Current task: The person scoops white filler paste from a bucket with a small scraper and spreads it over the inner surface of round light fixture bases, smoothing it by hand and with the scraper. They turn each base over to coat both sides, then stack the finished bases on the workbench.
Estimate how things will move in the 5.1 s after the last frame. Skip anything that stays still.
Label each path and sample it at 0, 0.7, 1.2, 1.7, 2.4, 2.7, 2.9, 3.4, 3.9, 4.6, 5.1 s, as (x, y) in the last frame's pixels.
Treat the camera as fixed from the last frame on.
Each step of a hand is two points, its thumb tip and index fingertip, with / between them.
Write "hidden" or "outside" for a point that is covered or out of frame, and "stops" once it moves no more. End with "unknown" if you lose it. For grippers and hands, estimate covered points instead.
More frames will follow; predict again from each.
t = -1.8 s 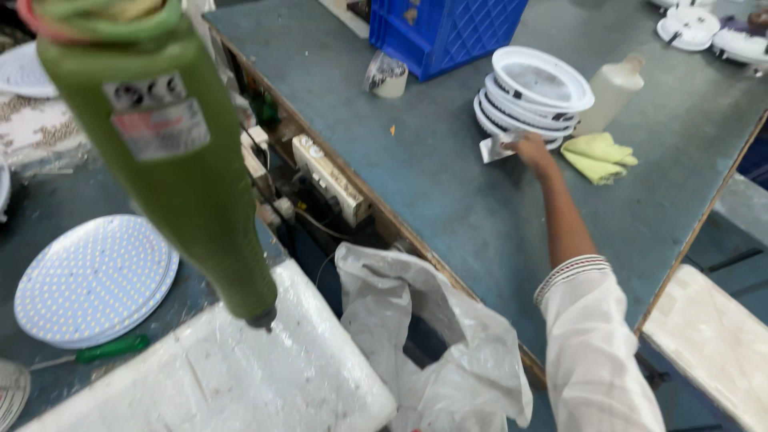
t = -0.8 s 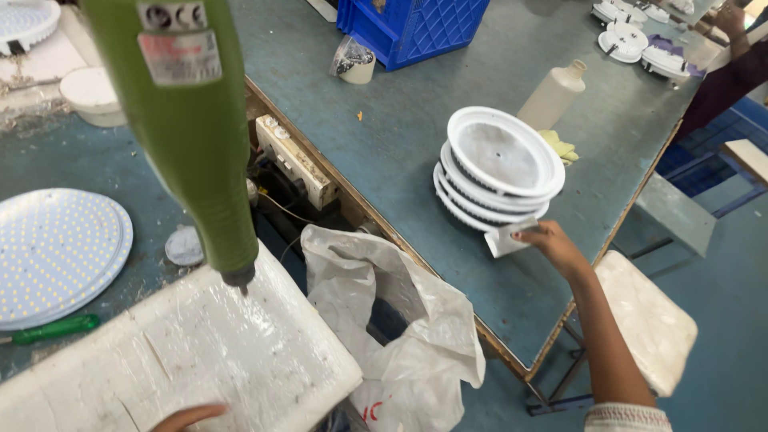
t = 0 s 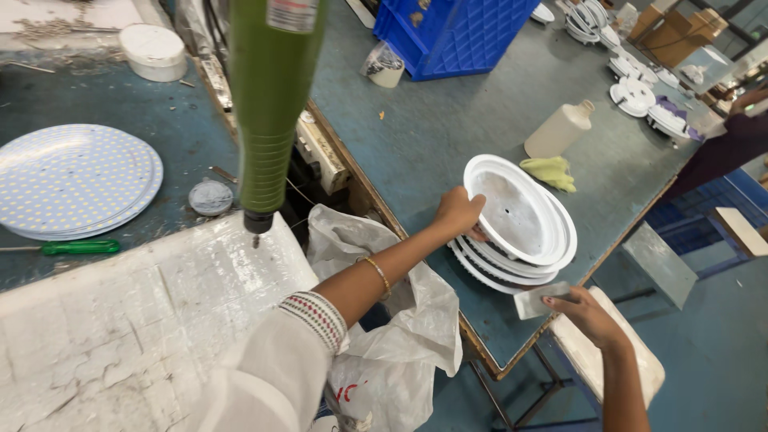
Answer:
small metal scraper: (539, 300) (450, 216) (18, 183) outside outside outside (0, 182) (12, 206) (14, 162) (112, 302) (184, 328)
round white light fixture base: (514, 210) (181, 373) (155, 358) (128, 382) (118, 401) (120, 396) (124, 391) (131, 382) (126, 378) (111, 368) (112, 369)
left hand: (480, 200)/(475, 211) (77, 415)/(90, 366) (67, 414)/(62, 384) (60, 406)/(62, 383) outside outside/(26, 427) outside/(36, 426) outside/(40, 414) outside/(37, 405) outside (3, 370)/(3, 320)
right hand: (551, 301)/(542, 295) (455, 191)/(452, 166) (25, 197)/(13, 188) outside outside outside (11, 195)/outside (31, 210)/outside (40, 168)/outside (177, 318)/(125, 294) (213, 335)/(190, 315)

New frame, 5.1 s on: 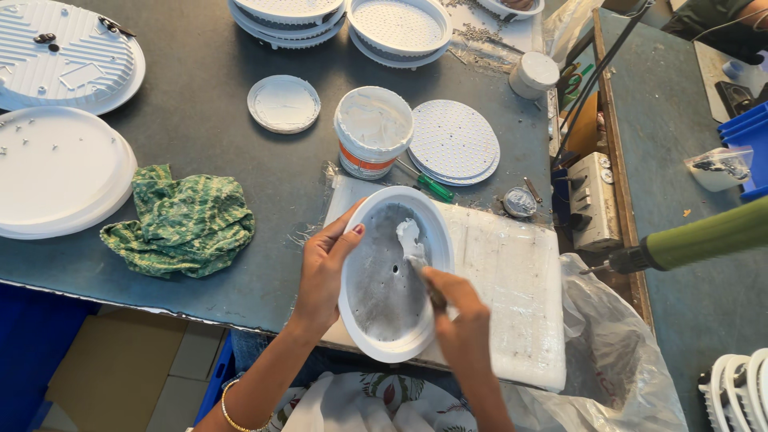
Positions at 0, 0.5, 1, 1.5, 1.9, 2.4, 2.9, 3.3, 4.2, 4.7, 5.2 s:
small metal scraper: (424, 275) (474, 238) (447, 272) (412, 305) (449, 259) (440, 336) (455, 252) (438, 328) (475, 253) (436, 243) (444, 225)
round white light fixture base: (396, 272) (427, 283) (431, 277) (419, 257) (425, 264) (434, 278) (422, 278) (422, 278) (423, 282) (422, 287) (418, 270)
left hand: (361, 232)/(370, 202) (422, 258)/(426, 219) (426, 243)/(436, 206) (405, 209)/(418, 182) (413, 225)/(420, 188) (418, 269)/(427, 215) (402, 264)/(407, 217) (399, 261)/(401, 215) (401, 268)/(402, 222) (399, 272)/(403, 229) (395, 233)/(404, 202)
right hand: (436, 294)/(432, 270) (465, 238)/(456, 242) (435, 272)/(430, 245) (431, 320)/(412, 307) (458, 274)/(450, 251) (432, 335)/(430, 328) (456, 258)/(453, 240) (439, 329)/(430, 310) (465, 252)/(468, 257) (422, 254)/(426, 232) (434, 233)/(427, 209)

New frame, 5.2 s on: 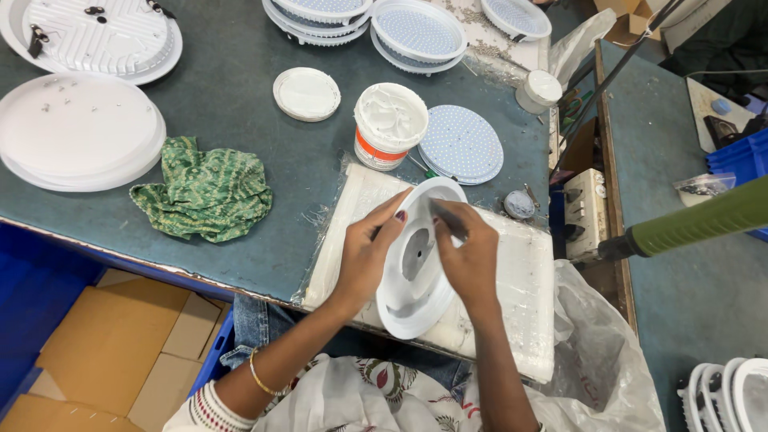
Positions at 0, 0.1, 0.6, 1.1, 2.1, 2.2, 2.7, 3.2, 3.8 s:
small metal scraper: (446, 217) (426, 228) (429, 303) (443, 305) (420, 297) (447, 248) (409, 312) (435, 312) (448, 299)
left hand: (402, 219)/(411, 192) (402, 210)/(412, 185) (398, 193)/(411, 176) (404, 211)/(413, 187) (393, 217)/(402, 192) (393, 218)/(402, 192) (390, 222)/(397, 196) (392, 231)/(399, 202) (394, 236)/(399, 207)
right hand: (437, 224)/(432, 201) (425, 239)/(415, 213) (453, 320)/(426, 294) (440, 309)/(436, 290) (433, 299)/(422, 272) (445, 258)/(436, 236) (429, 316)/(418, 290) (434, 313)/(425, 291) (447, 302)/(441, 278)

